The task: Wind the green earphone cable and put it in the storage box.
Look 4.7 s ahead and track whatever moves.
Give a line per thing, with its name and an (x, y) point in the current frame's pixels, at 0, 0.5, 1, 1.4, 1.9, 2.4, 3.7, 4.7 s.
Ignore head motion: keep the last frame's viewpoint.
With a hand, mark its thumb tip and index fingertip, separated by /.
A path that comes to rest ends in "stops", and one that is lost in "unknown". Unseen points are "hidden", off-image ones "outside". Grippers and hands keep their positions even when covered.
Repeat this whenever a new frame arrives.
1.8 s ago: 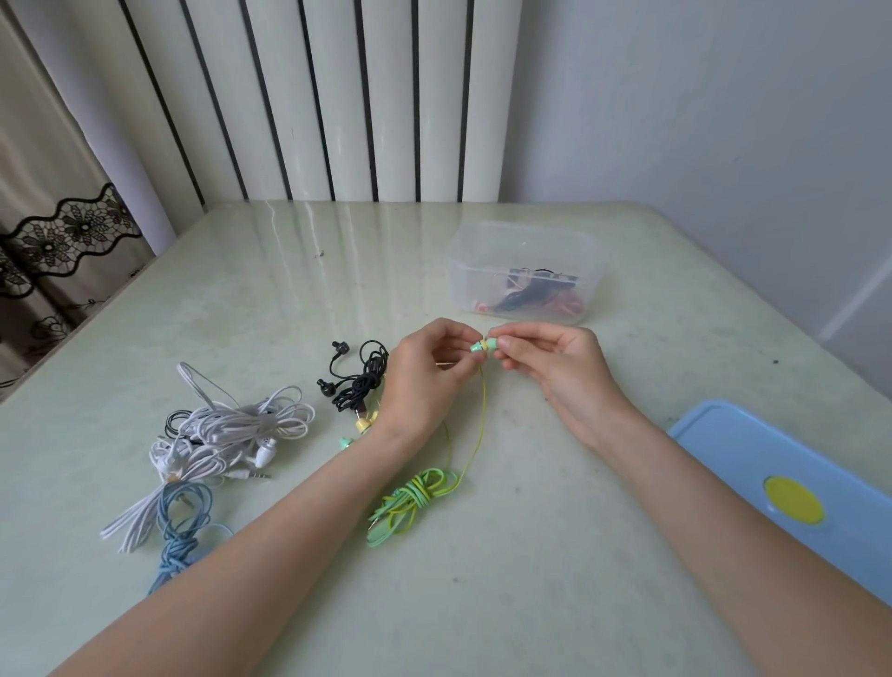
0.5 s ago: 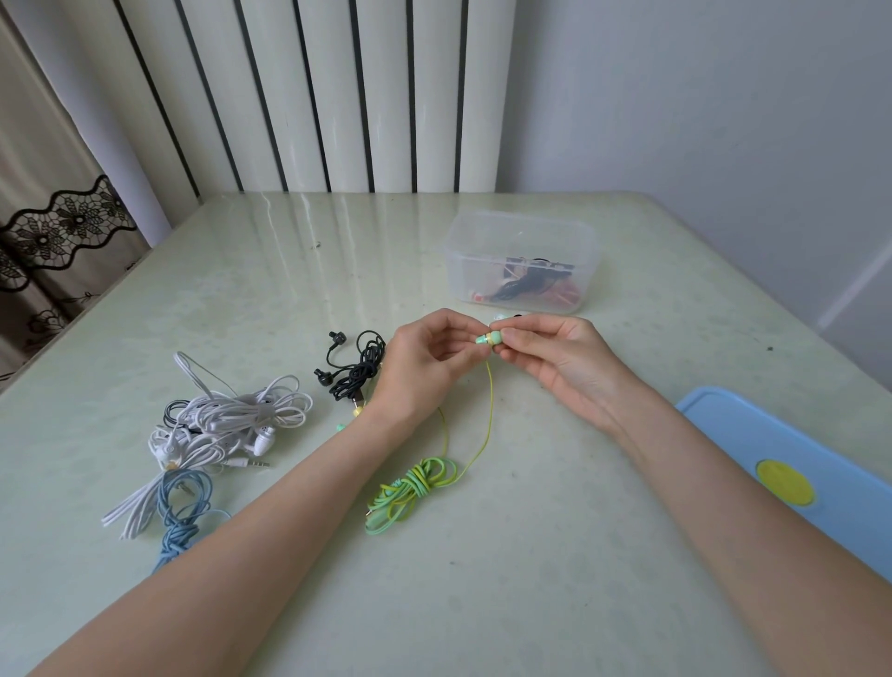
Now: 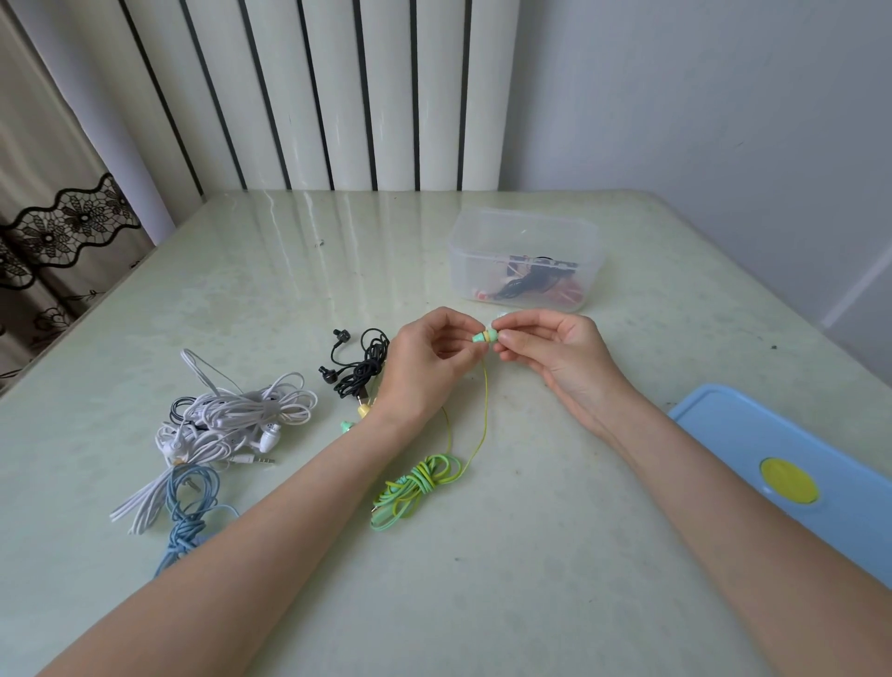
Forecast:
green ear tip: (492, 335) (490, 336) (487, 344) (485, 353) (510, 432) stops
left hand: (488, 343)/(485, 331) (488, 346)/(484, 335) (481, 349)/(481, 341) (452, 316)/(459, 316) (369, 417)/(356, 404) (455, 360)/(479, 354) (494, 352)/(507, 284) (492, 340)/(498, 341)
right hand: (500, 338)/(496, 326) (497, 336)/(489, 325) (494, 342)/(489, 335) (490, 350)/(485, 336) (500, 393)/(496, 397) (518, 332)/(507, 333) (493, 338)/(486, 323) (510, 328)/(512, 326)

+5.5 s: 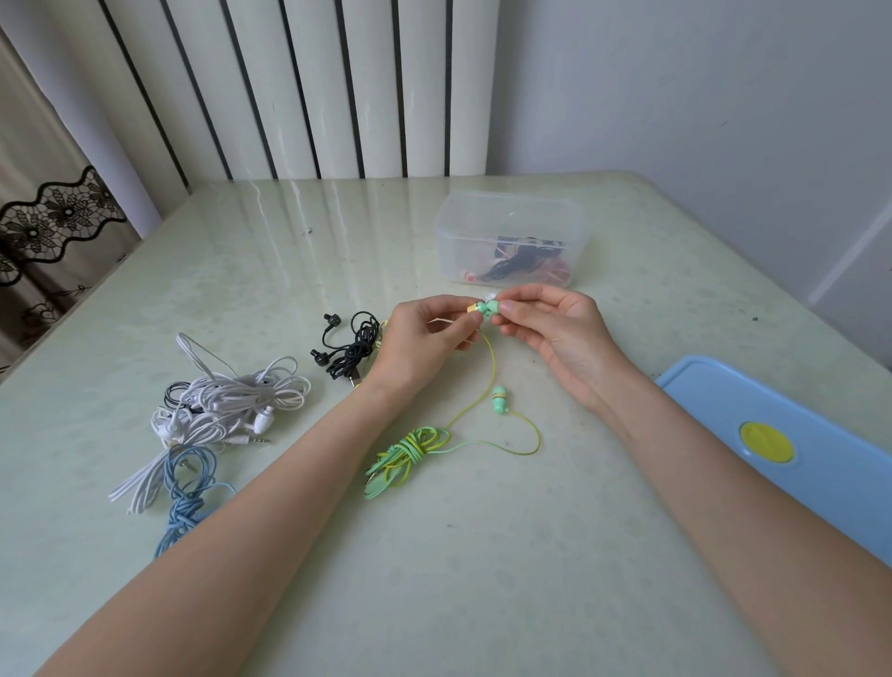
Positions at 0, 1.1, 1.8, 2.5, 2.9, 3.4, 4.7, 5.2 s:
green ear tip: (499, 406) (499, 406) (499, 406) (499, 406) (499, 406) (496, 371) (490, 332) (474, 316)
green ear tip: (492, 307) (497, 312) (491, 318) (483, 321) (480, 324) (474, 318) hidden hidden
left hand: (477, 315)/(485, 307) (486, 322)/(493, 300) (483, 327)/(486, 313) (482, 332)/(488, 306) (488, 332)/(493, 321) (478, 325)/(486, 314) (489, 344)/(491, 324) (473, 328)/(484, 312)
right hand: (500, 307)/(500, 299) (503, 307)/(502, 304) (498, 317)/(495, 308) (489, 320)/(488, 314) (499, 430)/(510, 395) (502, 384)/(490, 356) (501, 327)/(491, 328) (467, 368)/(460, 369)

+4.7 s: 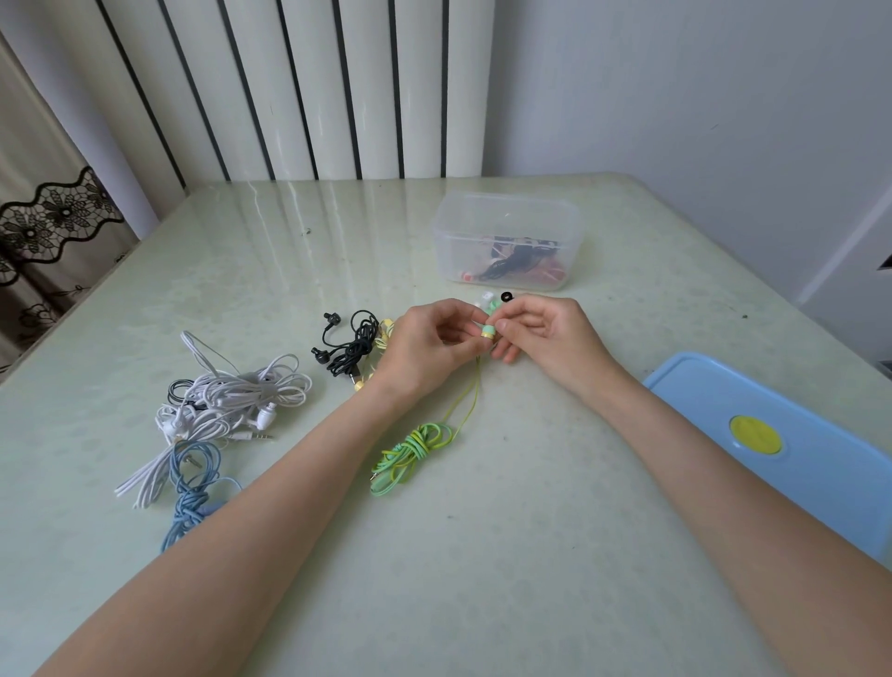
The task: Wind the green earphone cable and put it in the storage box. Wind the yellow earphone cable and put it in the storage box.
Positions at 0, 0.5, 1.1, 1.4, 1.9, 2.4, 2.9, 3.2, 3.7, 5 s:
green earphones: (413, 452) (412, 448) (485, 220) (505, 200) (517, 242) stops
yellow earphones: (385, 334) (385, 334) (385, 334) (385, 334) (385, 334) (426, 282) (512, 330) (486, 364) stops
green ear tip: (488, 329) (472, 314) hidden hidden hidden hidden hidden hidden hidden hidden
green ear tip: hidden hidden hidden hidden hidden hidden hidden (493, 306) hidden (465, 308)
left hand: (486, 341)/(488, 322) (471, 326)/(482, 310) (463, 207)/(465, 203) (497, 147)/(502, 149) (408, 288)/(416, 282) (327, 313)/(343, 281) (447, 337)/(453, 320) (443, 327)/(449, 314) (458, 314)/(456, 306) (457, 313)/(461, 298)
right hand: (499, 325)/(489, 325) (466, 364)/(459, 365) (514, 224)/(493, 214) (535, 196)/(519, 182) (434, 294)/(428, 289) (417, 288)/(417, 261) (497, 320)/(501, 320) (498, 294)/(495, 298) (475, 311)/(481, 316) (472, 310)/(460, 300)

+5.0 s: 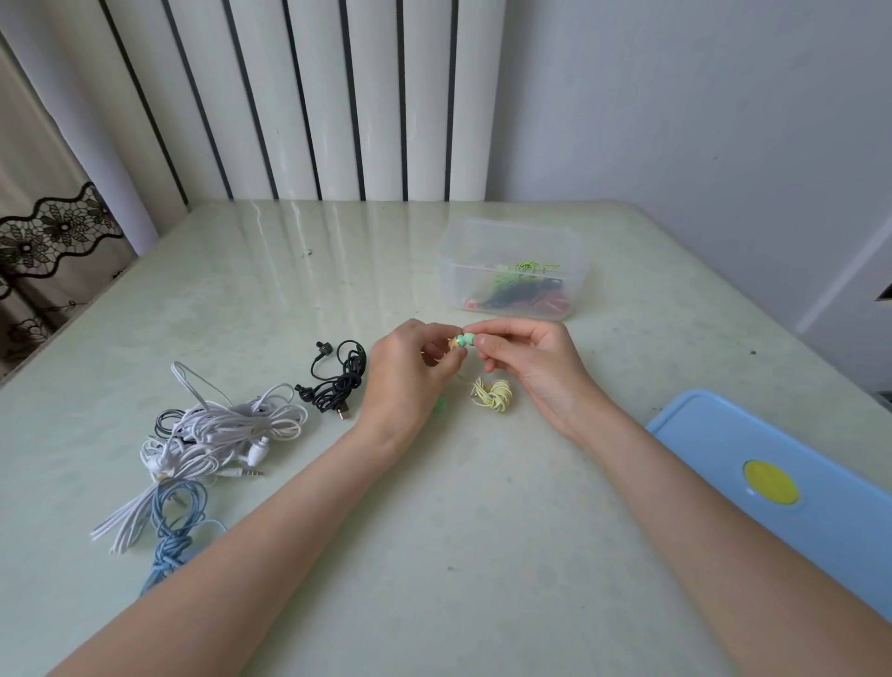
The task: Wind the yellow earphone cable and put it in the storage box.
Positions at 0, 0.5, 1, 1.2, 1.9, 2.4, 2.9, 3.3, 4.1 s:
green ear tip: (468, 339) (475, 338) (476, 335) (478, 334) (478, 336) (479, 333) (472, 338) (470, 338) (446, 349)
left hand: (460, 344)/(464, 328) (463, 339)/(479, 326) (464, 338)/(475, 319) (467, 342)/(480, 327) (467, 343)/(469, 331) (468, 342)/(476, 328) (465, 346)/(465, 335) (464, 346)/(463, 338) (453, 402)/(438, 391)
right hand: (476, 341)/(464, 331) (482, 340)/(478, 329) (483, 339)/(482, 331) (486, 335)/(484, 327) (486, 337)/(481, 330) (488, 333)/(480, 325) (477, 344)/(474, 333) (477, 343)/(473, 329) (501, 336)/(494, 327)

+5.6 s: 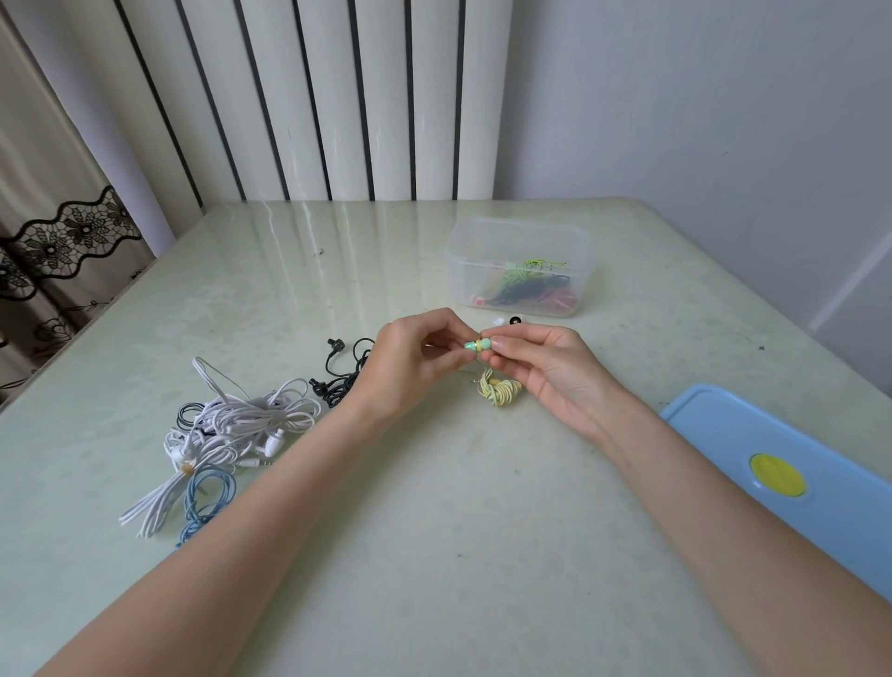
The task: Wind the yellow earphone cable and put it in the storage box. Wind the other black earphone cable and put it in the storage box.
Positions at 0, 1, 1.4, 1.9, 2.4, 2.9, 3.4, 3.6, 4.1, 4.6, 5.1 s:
yellow earphones: (500, 389) (493, 387) (496, 390) (486, 378) (485, 379) (489, 378) (533, 277) stops
black earphones: (339, 382) (339, 382) (339, 382) (339, 382) (339, 382) (339, 382) (353, 378) (358, 376) (372, 371) (426, 382) (446, 424)
green ear tip: (455, 345) (455, 345) (455, 345) (449, 370) (450, 364) hidden hidden hidden hidden hidden hidden
green ear tip: (486, 343) (476, 346) (469, 354) (458, 357) (458, 359) (459, 362) hidden hidden hidden hidden hidden
left hand: (474, 355)/(479, 345) (467, 355)/(469, 347) (427, 313)/(442, 302) (434, 370)/(449, 352) (451, 365)/(440, 352) (440, 356)/(462, 350) (504, 224)/(505, 197) (465, 240)/(488, 232) (402, 374)/(402, 334) (424, 309)/(440, 299) (470, 380)/(487, 360)
right hand: (491, 344)/(481, 335) (484, 349)/(476, 340) (480, 353)/(480, 346) (452, 378)/(451, 347) (456, 379)/(456, 344) (480, 386)/(464, 362) (548, 239)/(541, 209) (566, 226)/(537, 233) (436, 349)/(413, 357) (474, 351)/(460, 346) (476, 392)/(469, 390)

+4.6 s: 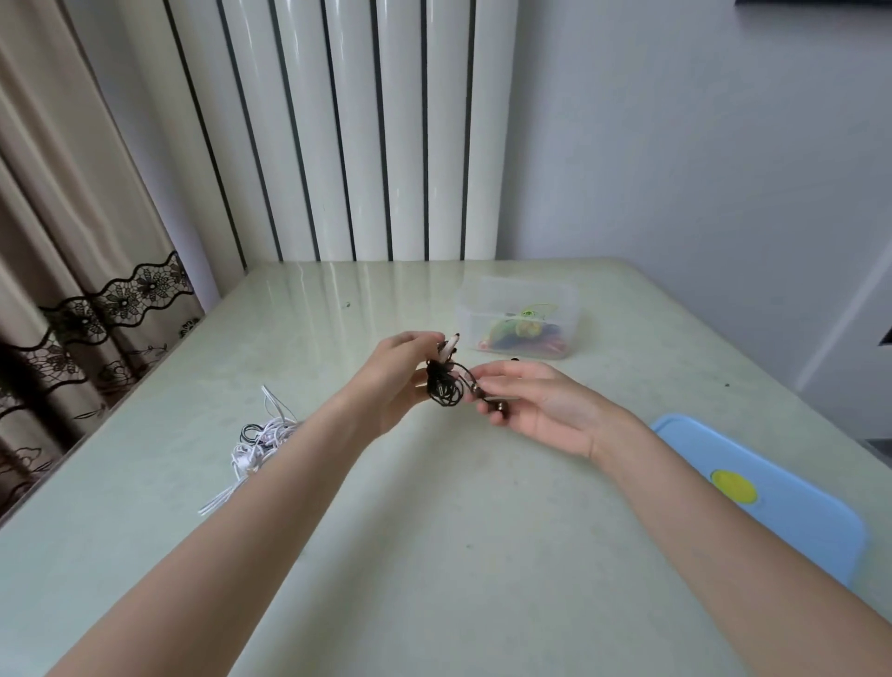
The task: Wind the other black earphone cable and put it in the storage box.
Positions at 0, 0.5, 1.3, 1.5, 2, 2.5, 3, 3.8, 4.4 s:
black earphones: (446, 382) (457, 427) (457, 428) (468, 414) stops
black ear tip: (523, 367) (523, 367) (525, 360) (501, 361) (491, 372) (490, 375) (494, 378) (489, 378) (486, 384)
left hand: (438, 348)/(451, 341) (475, 408)/(489, 392) (488, 415)/(498, 408) (482, 374)/(493, 372) (478, 372)/(483, 370) (487, 382)/(482, 377) (487, 385)/(488, 379) (482, 381)/(489, 372) (489, 392)/(484, 385)
right hand: (478, 381)/(467, 377) (480, 417)/(475, 416) (532, 362)/(524, 361) (503, 366)/(507, 352) (496, 374)/(490, 366) (494, 376)/(489, 369) (498, 382)/(490, 371) (496, 380)/(490, 370) (494, 388)/(489, 378)

